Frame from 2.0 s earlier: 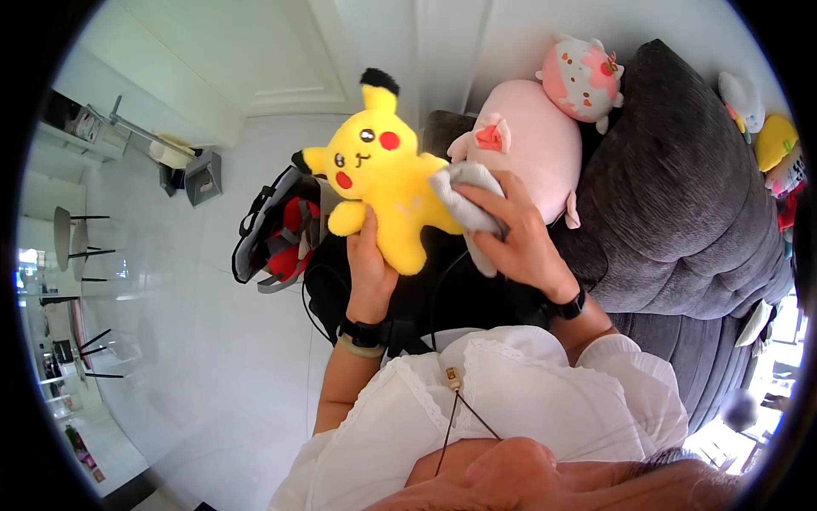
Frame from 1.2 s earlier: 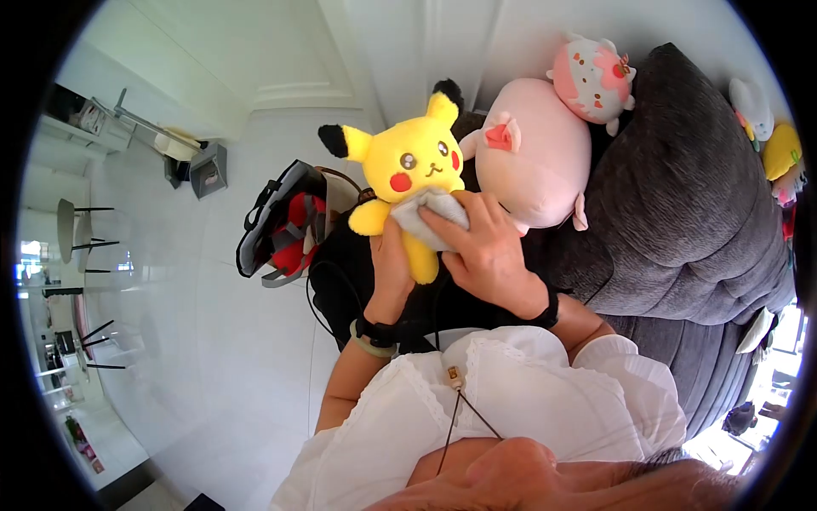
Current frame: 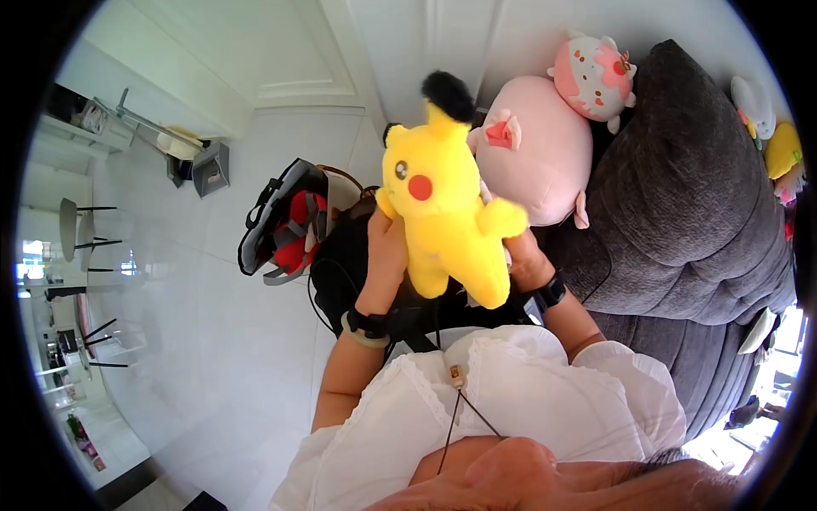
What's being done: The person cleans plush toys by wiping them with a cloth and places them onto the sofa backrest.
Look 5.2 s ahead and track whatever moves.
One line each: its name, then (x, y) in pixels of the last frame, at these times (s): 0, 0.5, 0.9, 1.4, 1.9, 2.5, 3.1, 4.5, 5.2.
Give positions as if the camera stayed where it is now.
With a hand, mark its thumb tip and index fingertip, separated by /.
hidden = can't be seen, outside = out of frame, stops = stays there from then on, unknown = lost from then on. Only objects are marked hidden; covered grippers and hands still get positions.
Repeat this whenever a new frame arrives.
yellow Pikachu plush: (446, 204) (439, 199) (405, 206) (407, 203) (404, 201) (416, 222) (405, 220) (419, 232) (414, 225)
light grey cloth: (486, 194) (484, 205) (458, 216) (461, 201) (478, 249) (505, 168) (456, 206) (470, 178) (483, 186)
left hand: (416, 207)/(413, 190) (423, 214)/(403, 189) (420, 224)/(388, 185) (414, 234)/(381, 178) (409, 229)/(380, 178) (426, 254)/(390, 191) (415, 251)/(399, 212) (439, 243)/(399, 187) (408, 247)/(401, 202)
right hand: (486, 206)/(463, 193) (476, 215)/(469, 187) (466, 239)/(450, 208) (471, 226)/(447, 177) (483, 248)/(456, 206) (509, 182)/(502, 144) (466, 230)/(442, 192) (476, 202)/(460, 159) (486, 208)/(475, 168)

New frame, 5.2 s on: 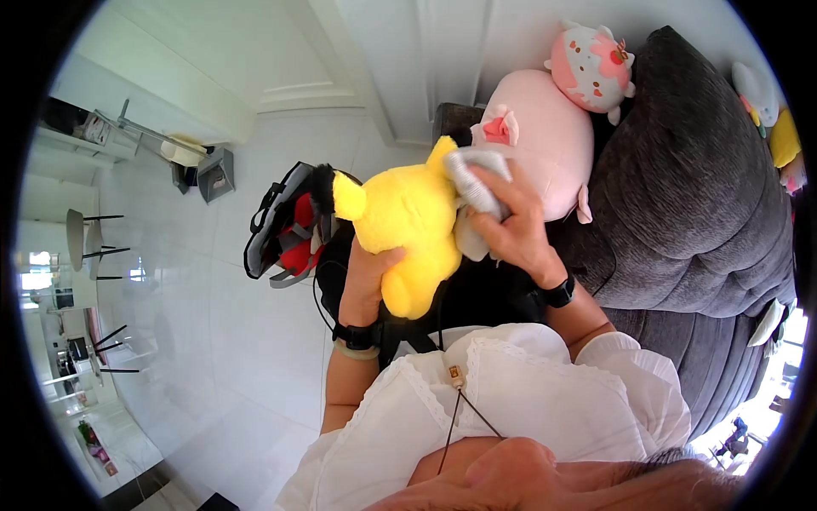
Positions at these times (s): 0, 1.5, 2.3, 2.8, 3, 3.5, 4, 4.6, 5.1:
yellow Pikachu plush: (410, 226) (410, 215) (402, 233) (402, 243) (399, 244) (376, 249) (389, 243) (414, 224) (408, 204)
light grey cloth: (477, 185) (408, 238) (440, 287) (449, 222) (449, 249) (485, 246) (450, 223) (464, 231) (432, 270)
left hand: (404, 249)/(398, 203) (371, 213)/(394, 198) (369, 225)/(391, 208) (366, 234)/(395, 215) (363, 231)/(392, 214) (322, 227)/(360, 209) (337, 228)/(374, 206) (384, 208)/(405, 195) (380, 186)/(393, 177)
right hand: (482, 207)/(469, 167) (429, 259)/(395, 238) (470, 296)/(436, 290) (465, 245)/(438, 220) (471, 266)/(438, 253) (515, 267)/(479, 253) (468, 252)/(432, 216) (485, 249)/(455, 225) (456, 286)/(426, 275)

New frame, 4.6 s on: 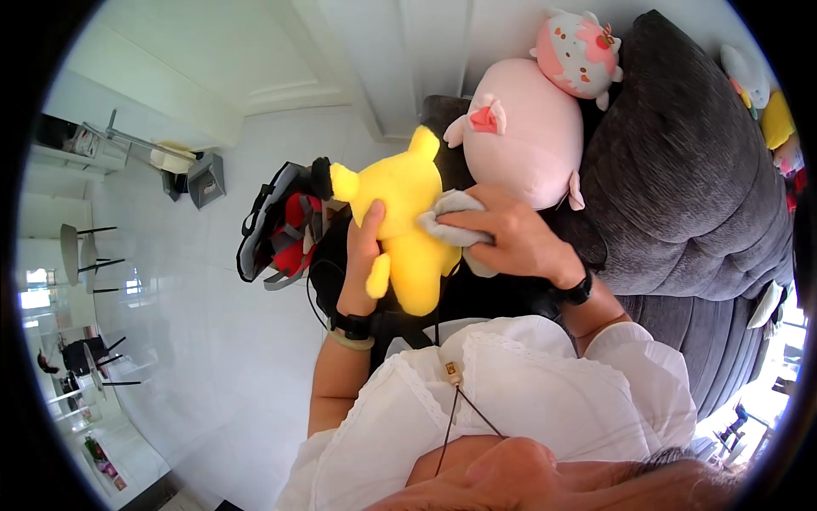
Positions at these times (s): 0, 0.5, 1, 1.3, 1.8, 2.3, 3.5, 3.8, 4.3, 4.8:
yellow Pikachu plush: (405, 217) (398, 197) (453, 183) (492, 177) (531, 208) (514, 174) (424, 137) (408, 84) (595, 51) (604, 69)
light grey cloth: (454, 221) (424, 262) (532, 220) (521, 271) (582, 238) (599, 229) (513, 236) (528, 224) (523, 228) (547, 212)
left hand: (373, 202)/(394, 188) (368, 180)/(381, 171) (406, 161)/(446, 149) (449, 152)/(483, 143) (507, 162)/(536, 156) (509, 168)/(502, 139) (395, 139)/(396, 119) (388, 78)/(377, 57) (614, 93)/(564, 24) (594, 121)/(565, 43)
right hand: (477, 239)/(445, 215) (449, 278)/(418, 267) (526, 252)/(523, 203) (529, 301)/(514, 271) (585, 264)/(574, 228) (593, 251)/(598, 213) (526, 263)/(509, 232) (534, 246)/(523, 215) (530, 251)/(518, 217) (547, 227)/(538, 204)

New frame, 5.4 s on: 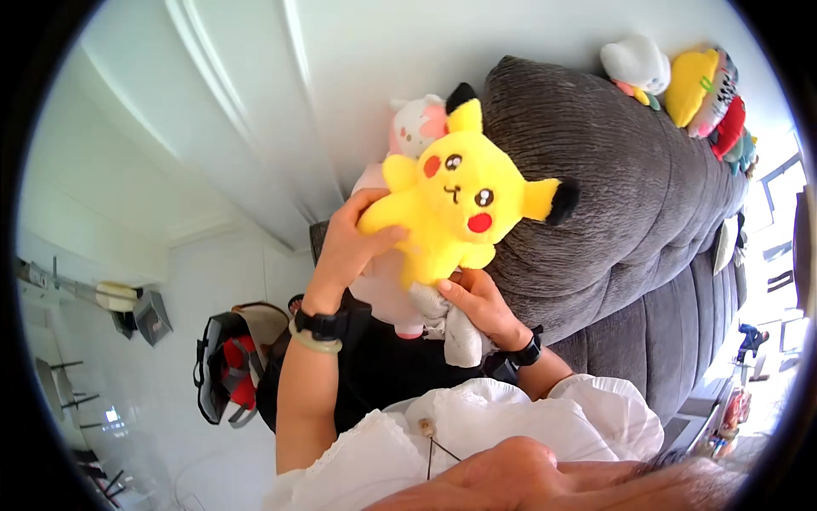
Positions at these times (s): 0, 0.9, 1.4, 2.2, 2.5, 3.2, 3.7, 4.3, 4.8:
yellow Pikachu plush: (451, 202) (638, 30) (607, 34) stops
light grey cloth: (451, 324) (663, 148) (661, 159) (374, 362) (366, 361) (368, 355) (370, 349) stops
pink and white strawberry cat plush: (417, 126) (417, 126) (417, 126) (428, 150) (425, 153) (730, 101) (686, 108) (688, 114) (679, 97)
left hand: (405, 229)/(391, 193) (461, 194)/(448, 143) (384, 209)/(376, 185) (369, 361)/(380, 331) (355, 358)/(366, 332) (354, 346)/(366, 324) (359, 343)/(369, 323) (361, 341)/(373, 322) (354, 341)/(365, 320)
right hand: (438, 283)/(427, 262) (654, 95)/(638, 90) (660, 115)/(653, 107) (426, 144)/(440, 94) (421, 148)/(431, 105) unknown

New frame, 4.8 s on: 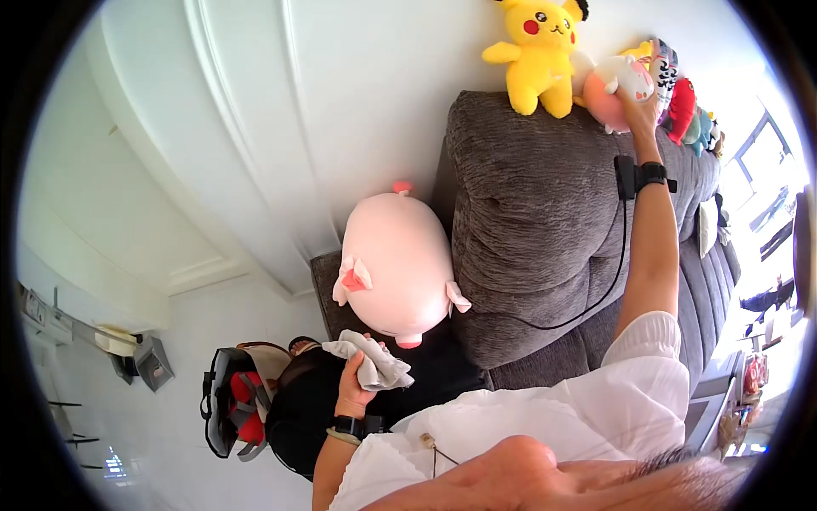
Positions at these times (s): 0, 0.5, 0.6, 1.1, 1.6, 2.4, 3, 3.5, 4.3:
light grey cloth: (371, 360) (373, 362) (372, 361) (374, 360) (375, 359) (375, 358) (374, 362) (376, 362) (384, 389)
pink and white strawberry cat plush: (617, 93) (618, 102) (620, 104) (628, 96) (632, 105) (631, 104) (625, 102) (621, 101) (440, 329)
left hand: (359, 353)/(367, 336) (359, 354)/(365, 338) (360, 352)/(367, 336) (360, 351)/(367, 336) (361, 350)/(367, 335) (362, 349)/(367, 334) (358, 354)/(366, 337) (363, 351)/(368, 336) (382, 375)/(399, 328)
right hand: (616, 85)/(648, 77) (614, 99)/(642, 101) (618, 103)/(646, 102) (623, 95)/(658, 99) (628, 104)/(663, 114) (628, 104)/(665, 112) (644, 113)/(647, 121) (647, 119)/(642, 122) (464, 253)/(448, 265)

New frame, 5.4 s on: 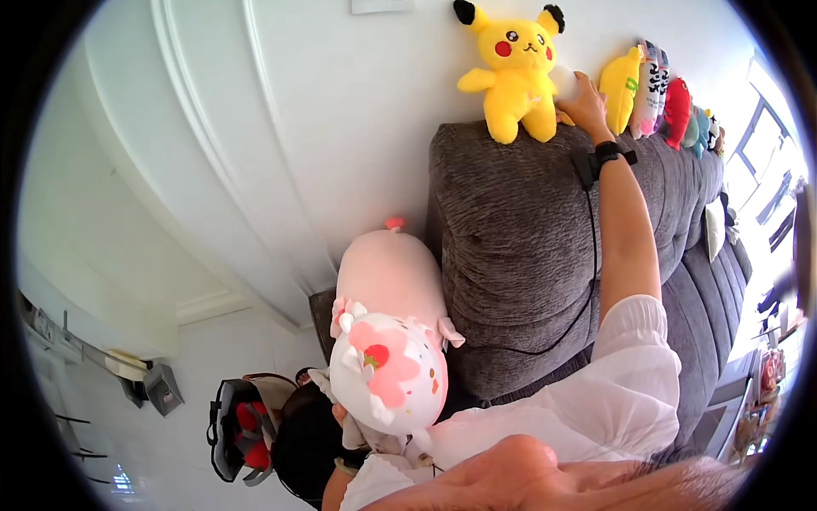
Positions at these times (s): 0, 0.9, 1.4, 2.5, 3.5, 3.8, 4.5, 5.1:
yellow Pikachu plush: (520, 77) (520, 77) (520, 77) (520, 77) (561, 86) (555, 106) stops
light grey cloth: (364, 428) (362, 423) (366, 425) (371, 416) (365, 417) (366, 409) stops
pink and white strawberry cat plush: (388, 373) (393, 369) (398, 371) (410, 368) (404, 361) (398, 349) (413, 377) (496, 89)
small white cloud plush: (567, 86) (570, 94) (571, 95) (586, 110) (586, 110) (586, 110) (586, 110) hidden
left hand: (345, 400)/(370, 382) (347, 389)/(371, 373) (349, 387)/(373, 371) (355, 384)/(379, 366) (350, 384)/(373, 360) (348, 362)/(378, 324) (345, 381)/(381, 348) (343, 385)/(369, 352)
right hand: (559, 102)/(575, 72) (591, 81)/(593, 79) (575, 117)/(580, 118) (600, 101)/(611, 97) (574, 112)/(602, 98) (557, 130)/(596, 103) (427, 351)/(413, 347) (495, 25)/(498, 24)

